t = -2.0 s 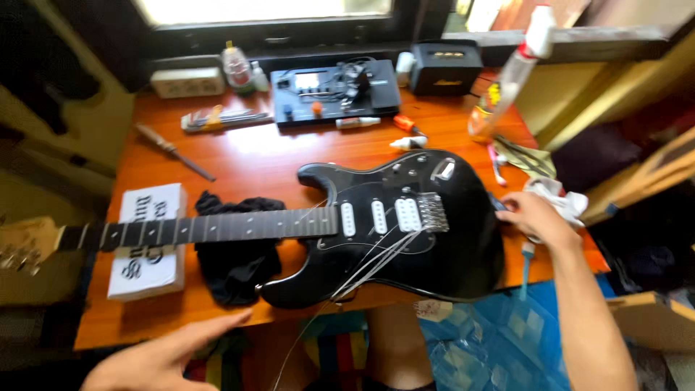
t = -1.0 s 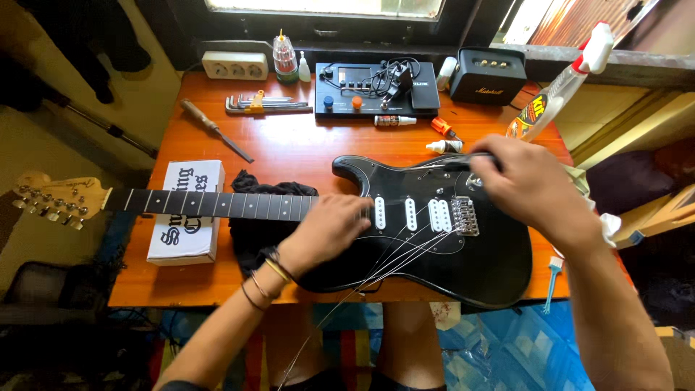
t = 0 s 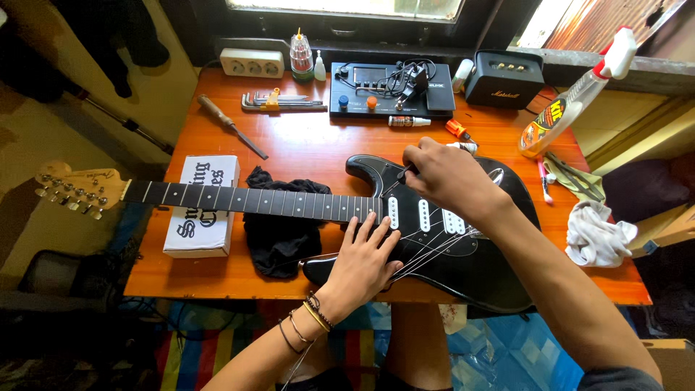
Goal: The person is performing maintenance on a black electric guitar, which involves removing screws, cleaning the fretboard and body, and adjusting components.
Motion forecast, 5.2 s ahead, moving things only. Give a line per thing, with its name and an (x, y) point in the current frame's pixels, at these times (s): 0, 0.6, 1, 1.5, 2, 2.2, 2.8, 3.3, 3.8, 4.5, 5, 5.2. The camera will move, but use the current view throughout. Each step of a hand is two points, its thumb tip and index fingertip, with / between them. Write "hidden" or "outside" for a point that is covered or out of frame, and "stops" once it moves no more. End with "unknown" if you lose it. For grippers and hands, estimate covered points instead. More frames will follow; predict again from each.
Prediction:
dark-handled screwdriver: (403, 175) (390, 175) (390, 171) (393, 174) (392, 175) (390, 171) (391, 178) (393, 179) (393, 175) (391, 176) (405, 142) (407, 143)
left hand: (403, 263)/(401, 235) (404, 263)/(401, 235) (403, 263)/(400, 235) (406, 264)/(401, 235) (406, 258)/(400, 236) (402, 256)/(400, 237) (400, 262)/(402, 238) (401, 269)/(399, 238) (402, 268)/(400, 236) (401, 268)/(400, 238) (399, 266)/(399, 234) (397, 248)/(400, 223)
right hand: (407, 172)/(409, 162) (378, 161)/(406, 168) (384, 156)/(401, 147) (378, 155)/(404, 155) (383, 156)/(405, 149) (387, 173)/(397, 154) (381, 162)/(406, 160) (381, 161)/(405, 154) (384, 160)/(409, 153) (384, 162)/(403, 159) (406, 129)/(419, 133) (412, 133)/(412, 131)

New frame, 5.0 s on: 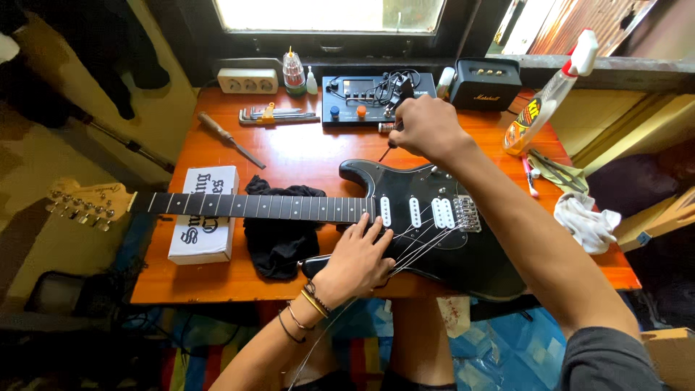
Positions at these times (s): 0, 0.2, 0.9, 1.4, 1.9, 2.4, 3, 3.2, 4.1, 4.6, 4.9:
left hand: (393, 260)/(392, 230) (390, 242)/(392, 220) (385, 241)/(387, 225) (387, 234)/(390, 220) (383, 221)/(386, 209) (384, 235)/(386, 223) (381, 236)/(382, 233) (381, 238)/(382, 235) stops
right hand: (391, 131)/(404, 134) (398, 134)/(398, 133) (395, 136)/(392, 133) (385, 132)/(398, 133) (376, 128)/(398, 126) (370, 132)/(394, 127) (376, 129)/(394, 122) (378, 124)/(399, 125) (372, 127)/(391, 126) (377, 127)/(395, 127) (380, 129)/(396, 130)

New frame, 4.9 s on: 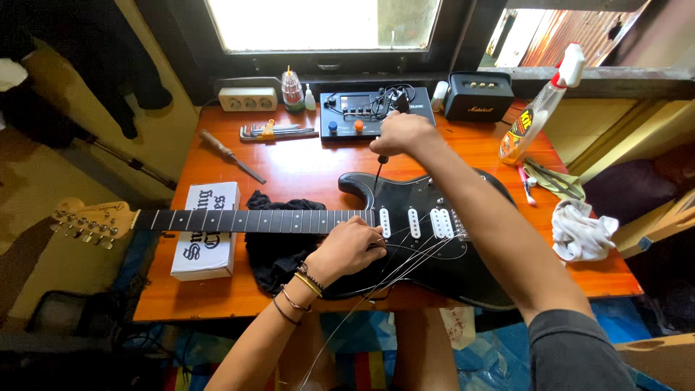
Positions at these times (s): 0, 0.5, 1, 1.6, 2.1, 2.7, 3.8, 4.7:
black electric guitar: (414, 223) (414, 223) (414, 223) (414, 223) (414, 223) (414, 223) (416, 220) (416, 192)
dark-handled screwdriver: (382, 159) (385, 160) (493, 136) (595, 228) (539, 228) (538, 240) stops
left hand: (382, 253)/(380, 252) (382, 253)/(383, 251) (389, 249)/(391, 233) (443, 336)/(457, 320) (362, 288)/(370, 264) (360, 300)/(359, 245) (354, 298)/(362, 242) (361, 245)/(363, 199)
right hand: (378, 144)/(394, 144) (371, 149)/(391, 145) (499, 131)/(501, 132) (590, 227)/(590, 222) (542, 236)/(547, 233) (549, 271)/(540, 236) (542, 304)/(505, 252) (553, 241)/(524, 196)

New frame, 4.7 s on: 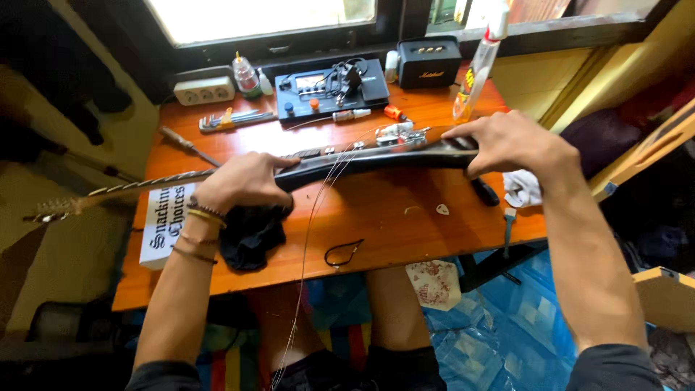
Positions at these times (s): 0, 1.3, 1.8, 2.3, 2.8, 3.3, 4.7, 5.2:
black electric guitar: (356, 155) (360, 172) (362, 183) stops
left hand: (294, 206)/(299, 166) (293, 245)/(306, 195) (296, 261)/(306, 206) (310, 256)/(308, 212) (312, 252)/(305, 205) (311, 252)/(304, 206) (302, 144)/(299, 132) (305, 148)/(305, 141)
right hand: (471, 181)/(447, 145) (348, 239)/(353, 244) (388, 204)/(381, 199) (333, 144)/(334, 144) (302, 146)/(302, 142) (298, 146)/(294, 146) (460, 141)/(456, 133) (481, 193)/(484, 186)

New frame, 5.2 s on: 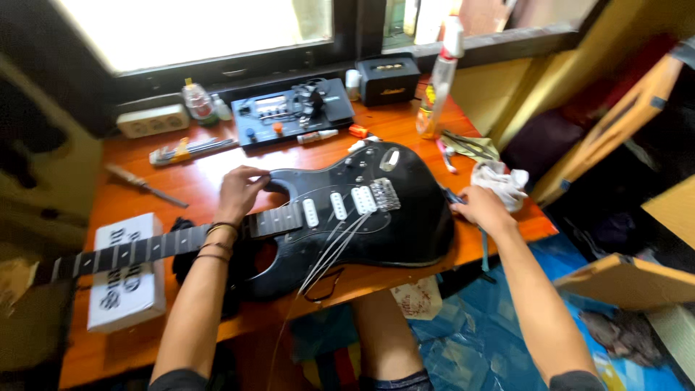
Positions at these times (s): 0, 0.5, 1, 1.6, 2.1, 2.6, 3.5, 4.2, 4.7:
dark-handled screwdriver: (453, 198) (440, 144) (270, 147) (265, 151) (257, 151) (254, 154) (255, 151) (260, 154) (259, 146)
right hand: (454, 208)/(456, 200) (451, 147)/(449, 146) (271, 141)/(271, 137) (262, 144)/(263, 141) (251, 151)/(252, 149) (246, 159)/(250, 155) (248, 145)/(249, 145) (249, 147)/(260, 136) (245, 135)/(262, 129)

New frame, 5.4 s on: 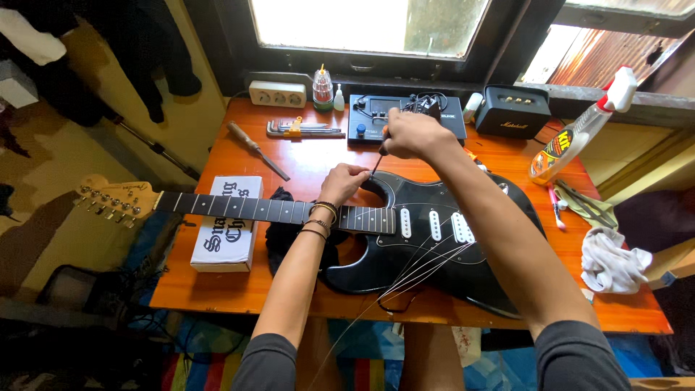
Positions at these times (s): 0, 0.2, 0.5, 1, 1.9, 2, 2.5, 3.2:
right hand: (381, 139)/(396, 133) (370, 136)/(386, 135) (361, 128)/(386, 138) (386, 131)/(397, 143) (381, 140)/(392, 140) (374, 142)/(386, 143) (381, 129)/(390, 132) (383, 126)/(409, 137)

